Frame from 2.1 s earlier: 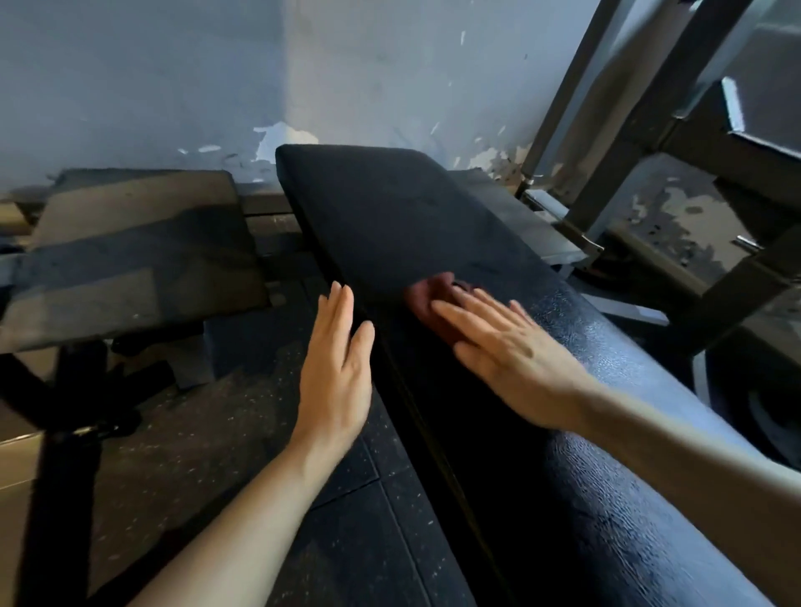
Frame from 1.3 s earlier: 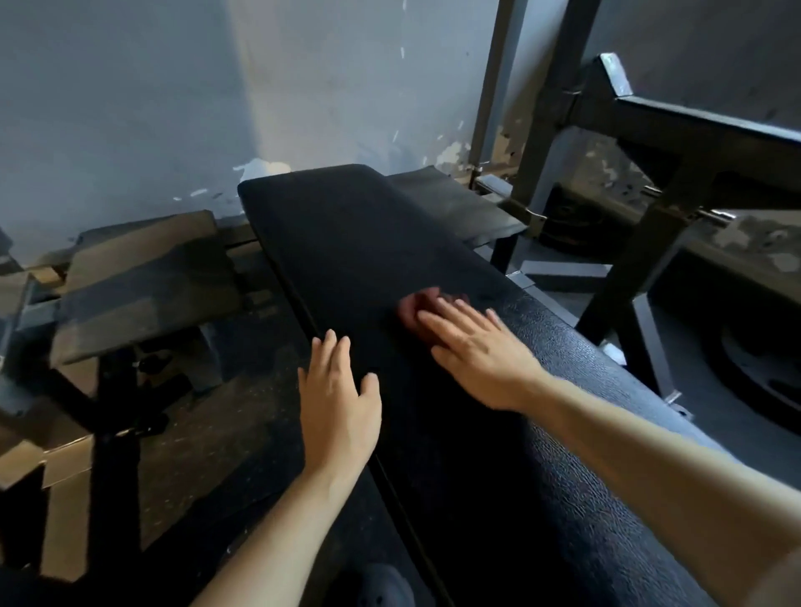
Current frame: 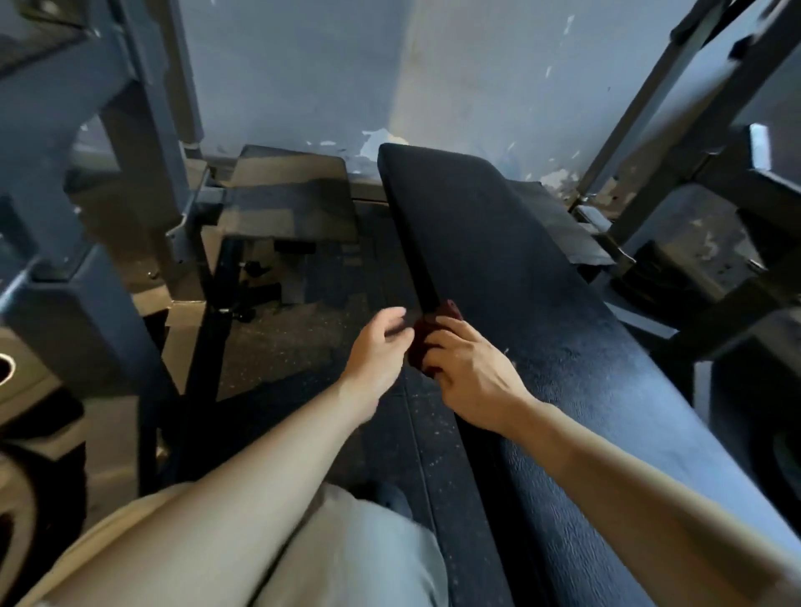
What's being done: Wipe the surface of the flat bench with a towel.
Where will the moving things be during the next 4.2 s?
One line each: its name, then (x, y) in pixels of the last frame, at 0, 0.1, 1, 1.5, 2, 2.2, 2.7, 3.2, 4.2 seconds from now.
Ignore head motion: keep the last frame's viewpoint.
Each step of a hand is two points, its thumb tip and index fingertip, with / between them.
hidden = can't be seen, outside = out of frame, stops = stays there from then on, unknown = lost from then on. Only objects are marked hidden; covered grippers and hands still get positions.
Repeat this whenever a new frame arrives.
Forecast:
dark red towel: (431, 335) (429, 366) (501, 545) outside outside outside outside outside outside
left hand: (410, 328)/(410, 311) (433, 331)/(434, 325) (501, 531)/(488, 497) outside outside outside outside outside outside
right hand: (440, 373)/(417, 368) (454, 378)/(426, 337) (628, 606)/(623, 539) outside outside outside outside outside outside

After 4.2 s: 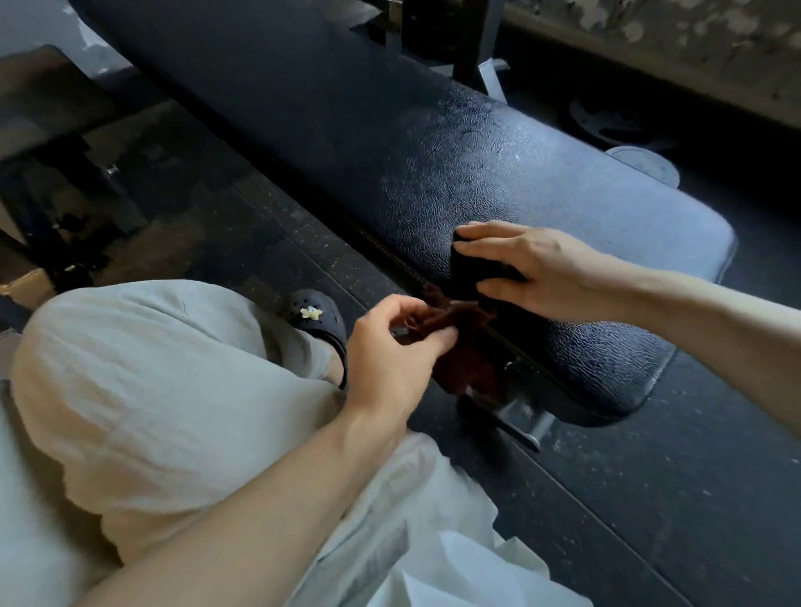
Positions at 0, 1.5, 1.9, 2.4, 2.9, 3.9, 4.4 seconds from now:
dark red towel: (458, 344) (424, 316) (407, 301) (456, 343) (433, 334) (458, 353) (469, 362)
left hand: (451, 328)/(436, 314) (442, 315)/(417, 309) (430, 308)/(406, 292) (457, 326)/(448, 307) (473, 350)/(436, 316) (477, 348)/(455, 342) (492, 349)/(467, 356)
right hand: (477, 282)/(449, 237) (471, 283)/(456, 248) (469, 283)/(454, 248) (469, 283)/(454, 248) (470, 284)/(454, 248) (509, 289)/(491, 254) (558, 315)/(541, 286)

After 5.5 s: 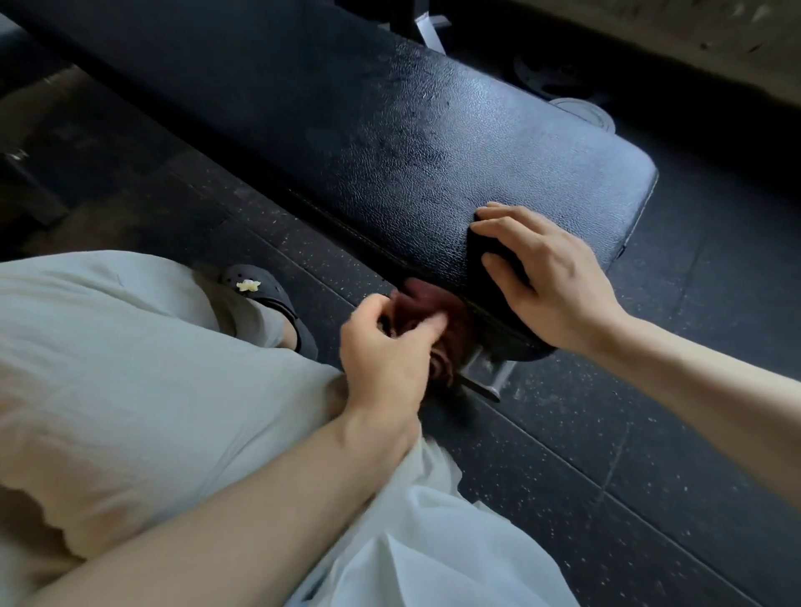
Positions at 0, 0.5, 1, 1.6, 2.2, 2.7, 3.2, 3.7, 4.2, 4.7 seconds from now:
dark red towel: (429, 325) (365, 287) (327, 264) (497, 380) (610, 288) (659, 381) (618, 284) (608, 303) (620, 282) (610, 313)
left hand: (448, 309)/(422, 316) (388, 276)/(370, 278) (343, 258)/(324, 256) (507, 379)/(496, 346) (620, 318)/(617, 286) (584, 304)/(628, 290) (566, 324)/(614, 256) (563, 326)/(626, 258) (561, 323)/(619, 256) (569, 324)/(622, 255)
right hand: (488, 255)/(475, 229) (488, 254)/(474, 230) (488, 256)/(473, 233) (487, 257)/(472, 231) (653, 281)/(622, 260) (649, 372)/(686, 344) (622, 277)/(633, 268) (614, 291)/(615, 280) (605, 303)/(611, 269) (618, 310)/(628, 278)

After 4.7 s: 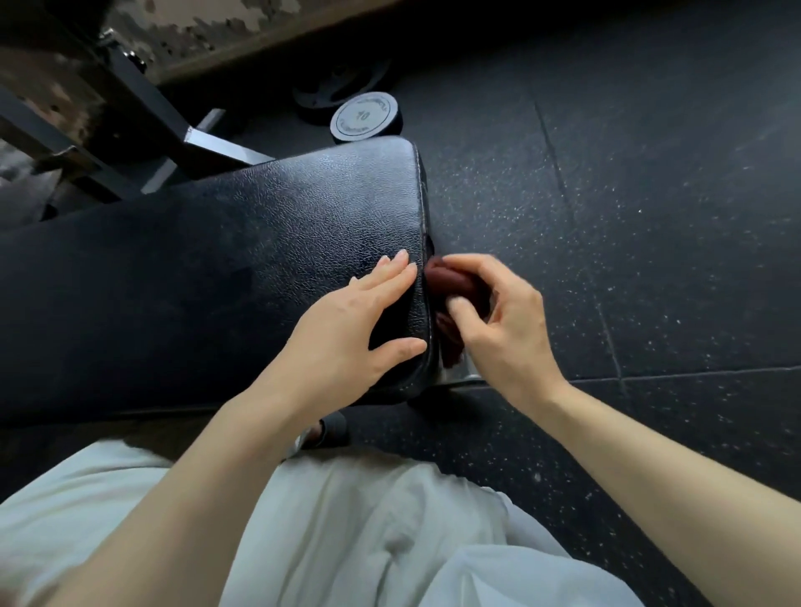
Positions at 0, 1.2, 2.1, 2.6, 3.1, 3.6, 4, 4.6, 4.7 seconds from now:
dark red towel: (451, 300) (471, 351) (436, 184) (442, 217) (459, 168) (438, 171) (462, 300) (426, 405) (437, 385)
left hand: (425, 340)/(419, 252) (424, 339)/(415, 259) (401, 209)/(395, 176) (399, 207)/(393, 175) (402, 209)/(395, 177) (399, 209)/(396, 176) (368, 218)/(383, 191) (366, 323)/(373, 301) (361, 321)/(368, 296)
right hand: (453, 294)/(440, 263) (471, 323)/(465, 315) (432, 175)/(420, 159) (434, 214)/(424, 193) (446, 164)/(470, 142) (437, 176)/(430, 144) (451, 313)/(438, 270) (417, 401)/(410, 368) (435, 377)/(432, 335)

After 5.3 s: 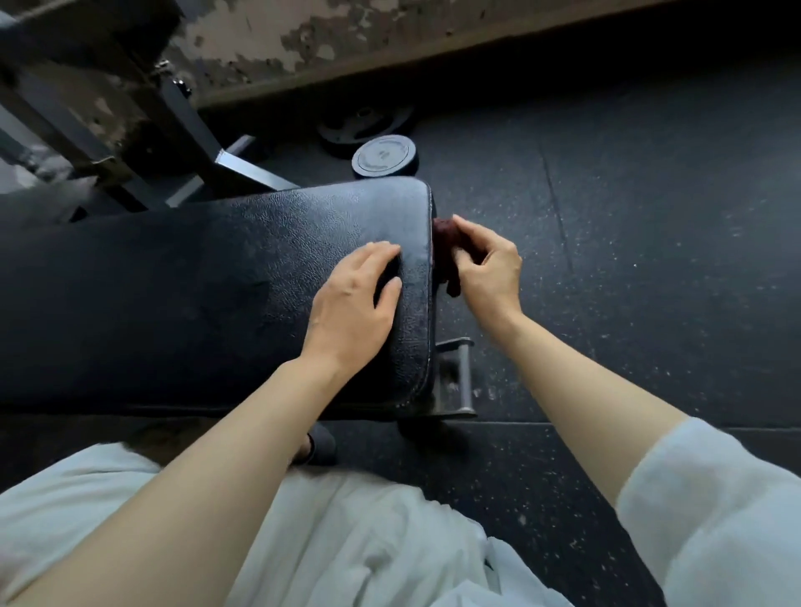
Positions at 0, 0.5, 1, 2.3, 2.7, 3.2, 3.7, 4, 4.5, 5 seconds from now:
dark red towel: (448, 250) (427, 159) (391, 194) outside hidden outside outside outside (77, 49) (43, 186)
left hand: (395, 278)/(396, 248) (382, 272)/(383, 247) (320, 230)/(329, 201) unknown
right hand: (455, 252)/(451, 218) (443, 176)/(430, 115) (397, 212)/(380, 185) unknown

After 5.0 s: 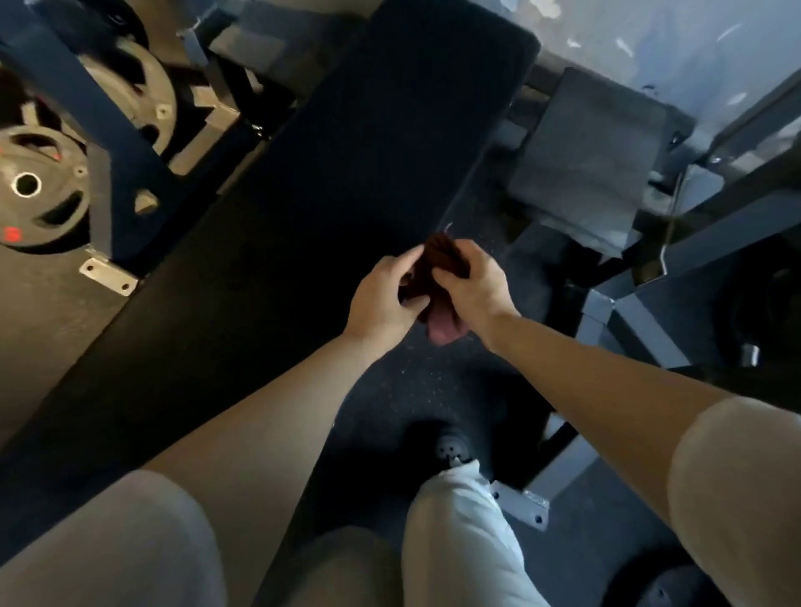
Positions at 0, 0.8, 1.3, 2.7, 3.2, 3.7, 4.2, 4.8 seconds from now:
dark red towel: (436, 288) (447, 299) (437, 271) (468, 205) (508, 128) (506, 126) (518, 122) (517, 112)
left hand: (428, 300)/(423, 247) (410, 290)/(414, 243) (414, 283)/(423, 242) (461, 142)/(474, 128) (470, 131)/(485, 105) (474, 132)/(488, 105) (477, 134)/(491, 109) (482, 138)/(492, 112)
right hand: (438, 271)/(438, 249) (453, 273)/(463, 259) (441, 254)/(446, 241) (460, 206)/(466, 191) (505, 130)/(513, 110) (502, 132)/(507, 108) (521, 128)/(527, 101) (506, 120)/(519, 100)

